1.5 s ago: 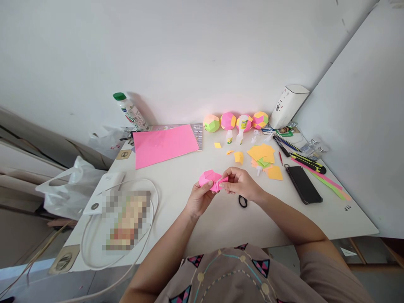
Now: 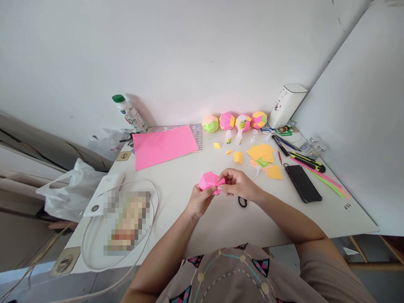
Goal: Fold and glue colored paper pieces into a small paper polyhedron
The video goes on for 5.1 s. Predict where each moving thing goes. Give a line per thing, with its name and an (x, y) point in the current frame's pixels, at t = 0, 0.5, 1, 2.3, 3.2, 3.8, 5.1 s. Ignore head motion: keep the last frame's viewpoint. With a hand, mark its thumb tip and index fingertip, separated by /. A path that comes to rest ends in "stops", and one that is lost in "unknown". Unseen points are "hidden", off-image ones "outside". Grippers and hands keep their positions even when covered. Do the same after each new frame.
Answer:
pink paper polyhedron: (210, 182) (211, 181) (218, 184) (224, 191) (225, 194) (223, 199) (216, 198)
folded yellow paper strip: (238, 157) (238, 157) (238, 157) (238, 157) (231, 166) (230, 168) (215, 183)
left hand: (217, 186)/(217, 186) (218, 189)/(218, 187) (206, 177)/(220, 174) (223, 187)/(221, 192) (220, 190)/(220, 193) (218, 193)/(218, 198) (215, 186)/(216, 185)
right hand: (218, 189)/(220, 182) (220, 185)/(221, 179) (226, 189)/(222, 181) (235, 164)/(236, 168) (237, 161)/(240, 166) (244, 169)/(237, 176) (224, 185)/(217, 191)

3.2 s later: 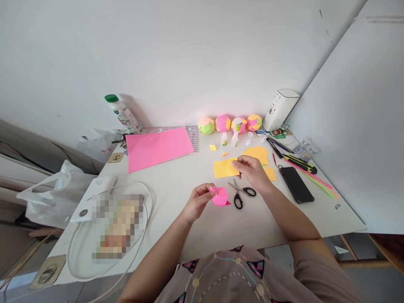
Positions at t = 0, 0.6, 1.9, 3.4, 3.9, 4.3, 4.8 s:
pink paper polyhedron: (220, 196) (218, 201) (211, 200) (217, 199) (215, 200) stops
folded yellow paper strip: (227, 168) (226, 170) (211, 185) (217, 182) stops
left hand: (215, 192)/(216, 195) (214, 195)/(213, 201) (211, 188)/(212, 187) (212, 187)/(213, 192) (212, 187)/(213, 192) (213, 189)/(215, 189) (213, 190)/(213, 192)
right hand: (233, 163)/(236, 168) (240, 171)/(233, 177) (220, 187)/(213, 193) (223, 182)/(218, 188) (222, 188)/(211, 191) (223, 190)/(216, 191) (223, 189)/(220, 193)

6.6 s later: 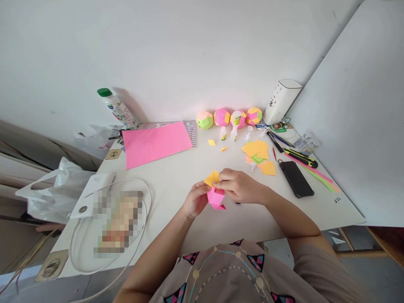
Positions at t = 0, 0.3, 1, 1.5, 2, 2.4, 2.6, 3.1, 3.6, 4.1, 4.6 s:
folded yellow paper strip: (212, 178) (213, 179) (221, 178) (214, 179) (212, 179) (213, 181) (213, 181) (214, 181) (214, 179) (215, 180) (227, 165)
right hand: (223, 186)/(215, 190) (223, 185)/(214, 189) (224, 177)/(225, 184) (219, 181)/(217, 187) (219, 183)/(220, 190) (221, 184)/(224, 191) (221, 184)/(225, 192) (223, 183)/(233, 192) (223, 183)/(223, 193) (223, 185)/(219, 191) (231, 163)/(230, 166)

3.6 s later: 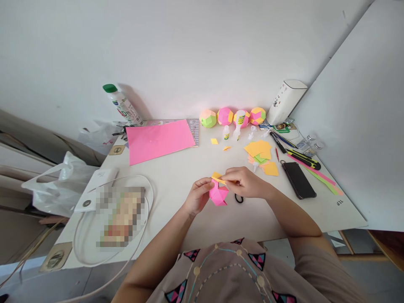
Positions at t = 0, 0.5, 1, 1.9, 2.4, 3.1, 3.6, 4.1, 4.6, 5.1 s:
folded yellow paper strip: (217, 178) (217, 178) (230, 164) (236, 153) stops
right hand: (226, 181)/(226, 192) (226, 184)/(221, 189) (234, 162)/(233, 165) (222, 181)/(221, 185) (219, 182)/(217, 181) (220, 181)/(219, 180) (219, 185)/(217, 183) (219, 186)/(215, 185) (219, 183)/(217, 185) (220, 182)/(220, 183)

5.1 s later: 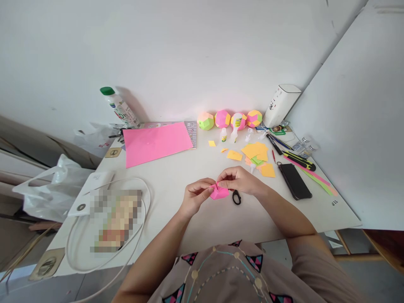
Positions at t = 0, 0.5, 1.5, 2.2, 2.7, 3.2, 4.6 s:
pink paper polyhedron: (220, 192) (218, 192) (216, 193) (219, 191) (220, 193) (218, 193) (216, 183)
left hand: (212, 190)/(215, 191) (212, 189)/(214, 192) (213, 187)/(213, 193) (216, 186)/(216, 193) (215, 186)/(216, 193) (213, 182)/(214, 192) (218, 189)/(216, 175)
right hand: (217, 184)/(217, 185) (216, 185)/(215, 185) (215, 185)/(214, 186) (216, 181)/(217, 182) (215, 183)/(216, 184) (214, 180)/(214, 182) (217, 174)/(217, 170)

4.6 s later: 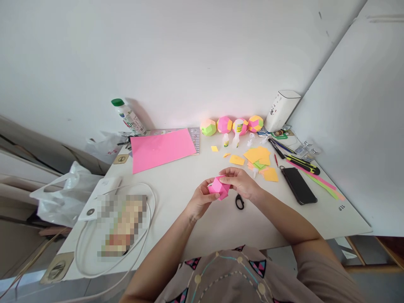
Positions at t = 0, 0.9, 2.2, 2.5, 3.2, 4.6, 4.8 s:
pink paper polyhedron: (218, 188) (216, 191) (202, 169) stops
folded yellow paper strip: (237, 160) (237, 160) (237, 160) (235, 161) (233, 162) (218, 187) (218, 189)
left hand: (220, 194)/(219, 180) (217, 194)/(215, 180) (213, 187)/(208, 201) unknown

